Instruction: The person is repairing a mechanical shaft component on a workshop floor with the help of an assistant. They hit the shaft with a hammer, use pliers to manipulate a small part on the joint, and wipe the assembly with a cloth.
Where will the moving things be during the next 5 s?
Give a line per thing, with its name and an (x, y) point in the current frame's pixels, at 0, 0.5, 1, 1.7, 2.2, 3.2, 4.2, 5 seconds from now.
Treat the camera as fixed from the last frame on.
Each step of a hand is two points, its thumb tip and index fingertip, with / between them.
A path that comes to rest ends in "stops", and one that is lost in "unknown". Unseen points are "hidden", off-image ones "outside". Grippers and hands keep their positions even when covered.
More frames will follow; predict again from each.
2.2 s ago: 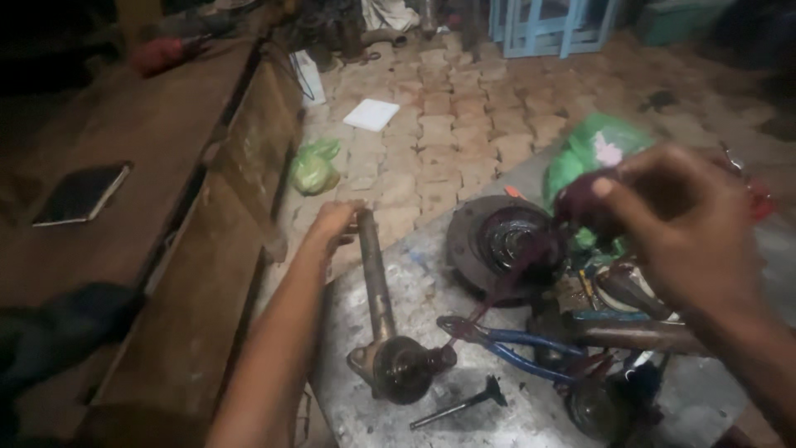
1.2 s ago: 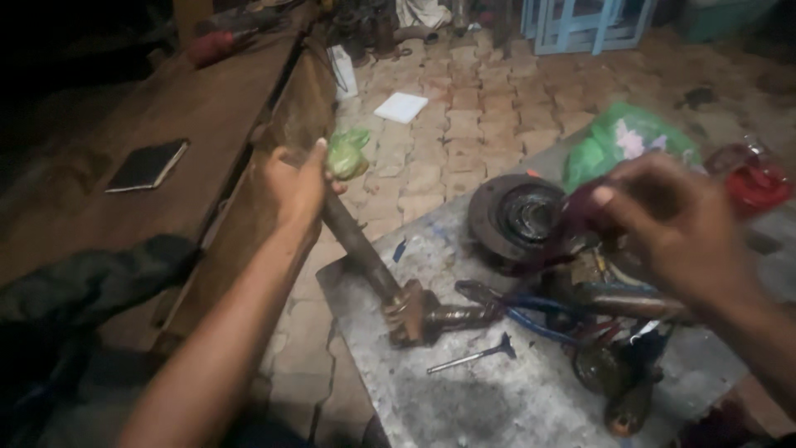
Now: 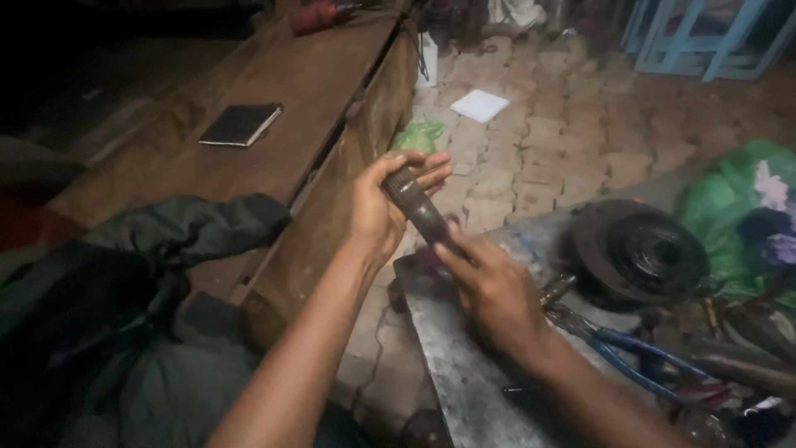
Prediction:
metal shaft with spindle joint: (438, 233) (409, 182) (520, 314) (422, 192) (462, 261) (411, 203) (461, 247) (494, 295)
maroon cloth rag: (435, 253) (409, 212) (415, 216) (425, 222) (462, 183) (418, 216) (466, 269) (501, 340)
left hand: (396, 156)/(421, 156) (407, 158)/(434, 154) (385, 141)/(456, 155) (380, 138)/(447, 151) (395, 150)/(443, 150) (376, 144)/(425, 141) (442, 150)/(473, 154) (476, 173)/(499, 178)
right hand: (462, 284)/(442, 248) (432, 237)/(424, 206) (406, 183)/(405, 162) (418, 214)/(439, 176) (480, 203)/(460, 178) (422, 228)/(438, 209) (448, 281)/(468, 243) (504, 351)/(517, 310)

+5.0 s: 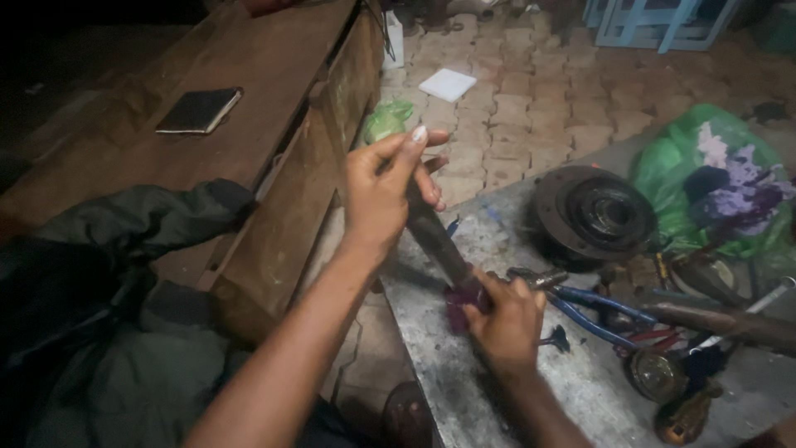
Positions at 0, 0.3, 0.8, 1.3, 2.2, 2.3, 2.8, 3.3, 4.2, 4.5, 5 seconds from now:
maroon cloth rag: (464, 302) (472, 299) (421, 409) (476, 291) (468, 305) (457, 305) (465, 310) (473, 316) (491, 295) (485, 291) (486, 345)
left hand: (418, 134)/(443, 139) (419, 129)/(444, 136) (414, 125)/(441, 130) (411, 118)/(439, 127) (410, 119)/(435, 131) (413, 120)/(438, 131) (413, 119)/(438, 132) (414, 124)/(440, 138) (427, 129)/(451, 143) stops
right hand: (468, 313)/(478, 274) (468, 313)/(485, 286) (436, 401)/(432, 390) (479, 311)/(487, 282) (463, 310)/(480, 305) (453, 302)/(466, 306) (478, 336)/(474, 314) (476, 363)/(465, 308) (488, 270)/(472, 263) (487, 279)/(479, 272) (486, 339)/(487, 330)

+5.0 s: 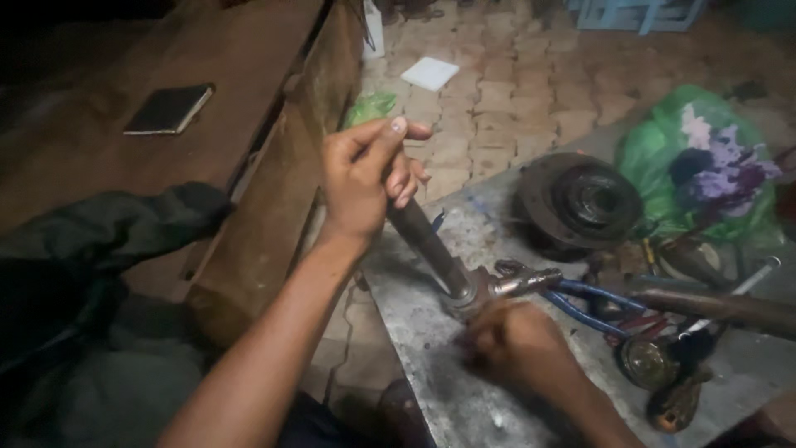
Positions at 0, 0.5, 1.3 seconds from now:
maroon cloth rag: (473, 342) (485, 301) (449, 334)
right hand: (472, 337)/(474, 327) (466, 263)/(452, 257) (454, 324)/(450, 326)

